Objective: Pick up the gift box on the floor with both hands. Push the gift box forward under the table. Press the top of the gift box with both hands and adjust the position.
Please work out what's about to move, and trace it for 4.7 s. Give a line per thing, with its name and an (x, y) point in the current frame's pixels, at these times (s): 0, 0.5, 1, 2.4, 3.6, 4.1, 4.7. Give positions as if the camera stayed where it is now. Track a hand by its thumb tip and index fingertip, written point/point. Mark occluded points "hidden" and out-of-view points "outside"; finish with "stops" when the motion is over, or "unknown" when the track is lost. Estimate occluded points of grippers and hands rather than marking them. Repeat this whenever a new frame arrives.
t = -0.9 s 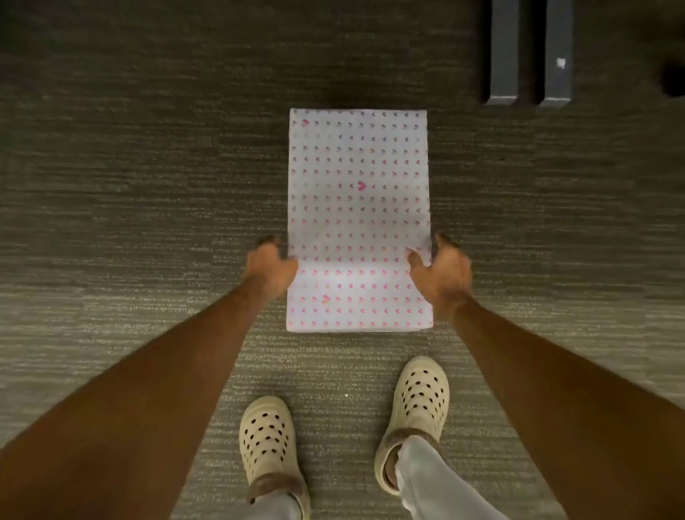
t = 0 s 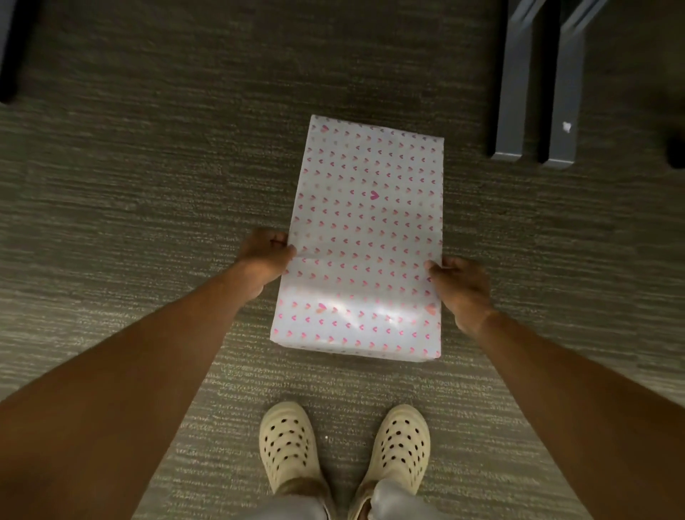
white gift box with pink hearts: (365, 236) (388, 156) (407, 109) (399, 61) stops
left hand: (294, 242)/(299, 243) (316, 163)/(320, 165) (341, 113)/(340, 113) (339, 57)/(337, 62) (397, 38)/outside (391, 45)/outside (356, 60)/(328, 31)
right hand: (426, 259)/(427, 259) (448, 174)/(448, 178) (462, 126)/(462, 134) (449, 66)/(453, 74) (421, 38)/outside (426, 43)/outside (434, 62)/(458, 45)

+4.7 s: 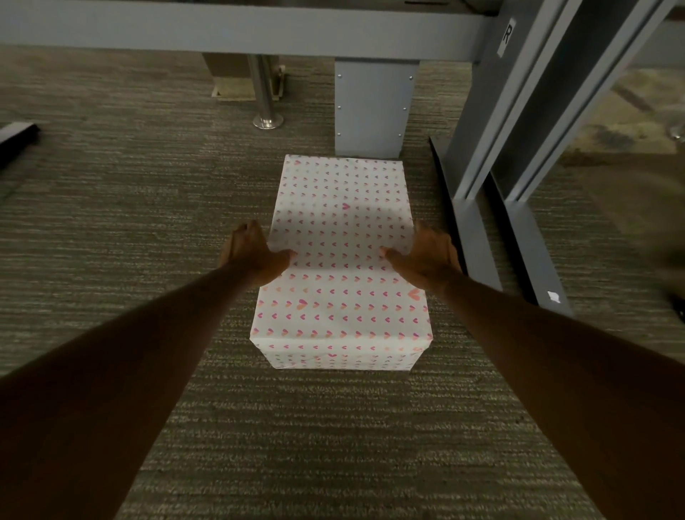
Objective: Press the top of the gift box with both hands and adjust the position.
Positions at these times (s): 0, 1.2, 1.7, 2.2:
white gift box with pink hearts: (342, 253) (398, 227) (416, 230) (418, 233)
right hand: (383, 249)/(408, 229) (447, 219)/(457, 222) (466, 225)/(474, 228) (466, 229)/(475, 232)

